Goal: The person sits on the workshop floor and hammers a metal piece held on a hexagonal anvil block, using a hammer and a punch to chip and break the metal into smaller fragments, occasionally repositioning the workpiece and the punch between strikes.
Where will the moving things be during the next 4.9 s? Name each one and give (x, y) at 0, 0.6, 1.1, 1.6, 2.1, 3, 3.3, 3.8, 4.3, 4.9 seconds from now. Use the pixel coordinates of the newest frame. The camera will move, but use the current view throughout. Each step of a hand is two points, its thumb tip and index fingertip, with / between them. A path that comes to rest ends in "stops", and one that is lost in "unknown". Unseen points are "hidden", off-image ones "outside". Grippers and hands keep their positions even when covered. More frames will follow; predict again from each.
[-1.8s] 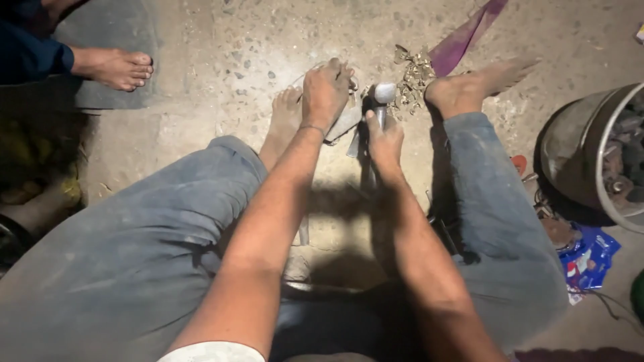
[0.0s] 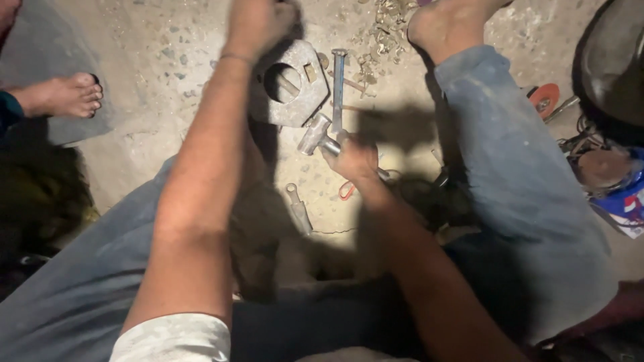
steel hammer: (326, 143) (328, 146) (327, 146) (339, 144) (330, 80) (394, 41) (338, 73) (355, 81) (354, 53) (334, 78)
right hand: (321, 151)/(337, 140) (324, 156)/(342, 147) (323, 156)/(343, 148) (330, 150)/(342, 158) (325, 92)/(331, 102) (364, 67)/(366, 88) (338, 87)/(340, 100) (343, 99)/(339, 118) (335, 84)/(340, 88) (330, 104)/(343, 107)

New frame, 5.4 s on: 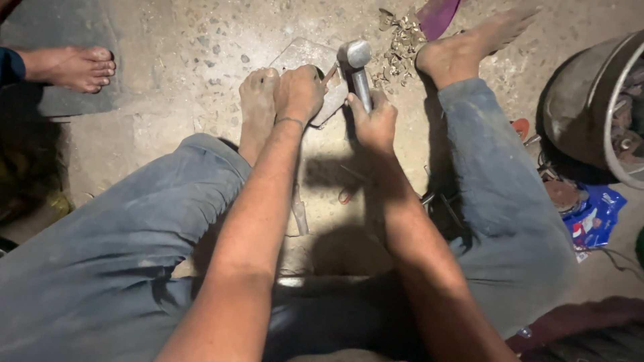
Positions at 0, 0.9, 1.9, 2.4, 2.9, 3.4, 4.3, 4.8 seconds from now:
steel hammer: (357, 73) (353, 75) (376, 55) (375, 64) (352, 74) (358, 65) (381, 50) (379, 63)
right hand: (351, 95)/(362, 100) (348, 94)/(357, 100) (357, 80)/(360, 83) (361, 85)/(358, 98) (347, 93)/(358, 103) (350, 87)/(357, 95) (364, 77)/(365, 86) (364, 84)/(363, 98)

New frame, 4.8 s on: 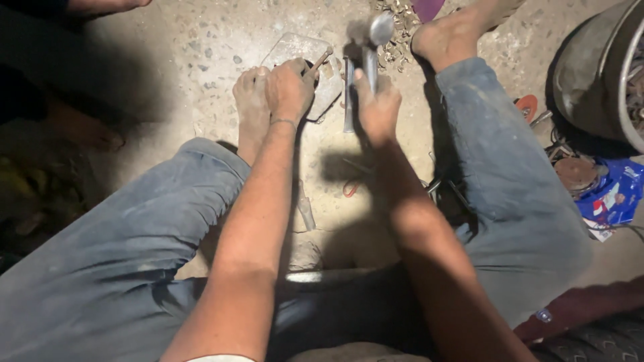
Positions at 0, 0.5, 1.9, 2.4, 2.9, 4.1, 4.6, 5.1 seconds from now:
steel hammer: (370, 50) (351, 67) (331, 148) (339, 156) (342, 170) stops
right hand: (357, 73)/(358, 87) (342, 85)/(352, 97) (318, 172)/(333, 170) (318, 173)/(333, 169) (348, 98)/(349, 99) outside outside (615, 124)/(601, 111)

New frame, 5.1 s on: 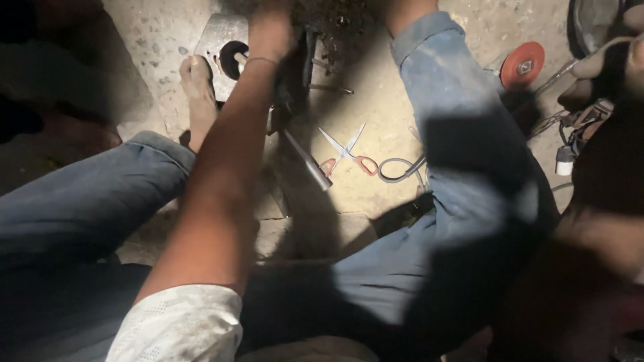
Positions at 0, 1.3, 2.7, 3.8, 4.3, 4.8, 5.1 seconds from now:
copper rod with brass fitting: (321, 64) hidden (256, 46) (251, 53) (247, 58) (243, 62) (241, 65)
left hand: (299, 19)/(298, 3) (332, 60)/(332, 54) (260, 55)/(261, 44) (257, 57)/(251, 48) unknown
right hand: (558, 64)/(548, 48) (635, 38)/(622, 27) (507, 17)/(523, 15) (515, 21)/(535, 13) unknown

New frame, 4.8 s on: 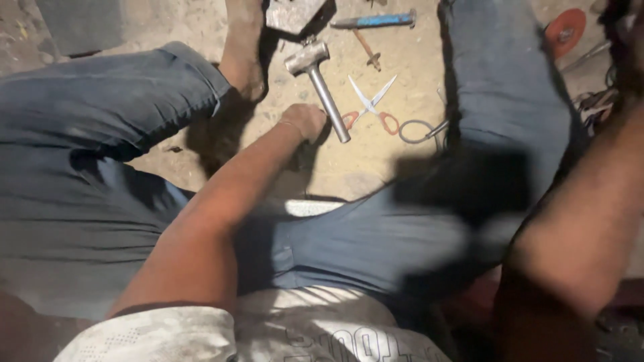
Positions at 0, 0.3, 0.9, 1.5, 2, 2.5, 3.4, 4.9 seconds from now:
blue steel chisel: (374, 21) (374, 21) (372, 26) (356, 19) (332, 17) outside outside hidden
left hand: (310, 136)/(313, 130) (327, 92)/(331, 86) (390, 17)/(381, 20) (364, 33)/(356, 21) (342, 31)/(338, 23) outside outside outside

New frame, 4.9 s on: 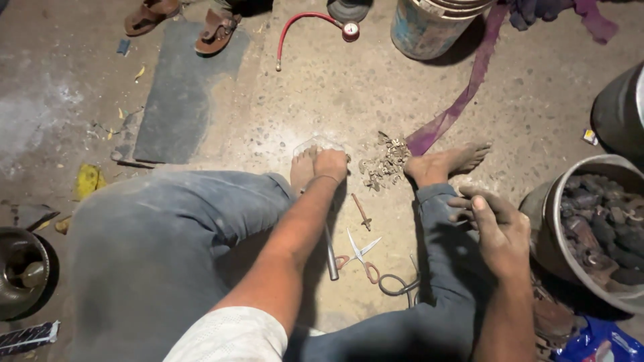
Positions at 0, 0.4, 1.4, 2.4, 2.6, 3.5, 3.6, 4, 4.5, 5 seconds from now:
steel hammer: (330, 251) (330, 251) (330, 251) (346, 231) (379, 225) (434, 256) (431, 254) (425, 253) (422, 251) (417, 252)
blue steel chisel: hidden (341, 148) (328, 134) (324, 137) (326, 137) (310, 153) (312, 151) (315, 154) (316, 154) (330, 151)
left hand: (344, 162)/(342, 162) (344, 157)/(336, 156) (335, 136)/(327, 127) (334, 136)/(326, 135) (334, 137)/(328, 131) (324, 153)/(319, 147) (325, 154)/(319, 148) (326, 151)/(323, 151) (328, 152)/(326, 154) (345, 158)/(341, 155)
right hand: (477, 197)/(464, 188) (476, 196)/(463, 190) (387, 205)/(392, 204) (337, 237)/(338, 248) (367, 250)/(371, 256) (412, 245)/(405, 261) (407, 245)/(402, 258) (403, 246)/(400, 254) (397, 245)/(394, 257) (390, 248)/(389, 258)

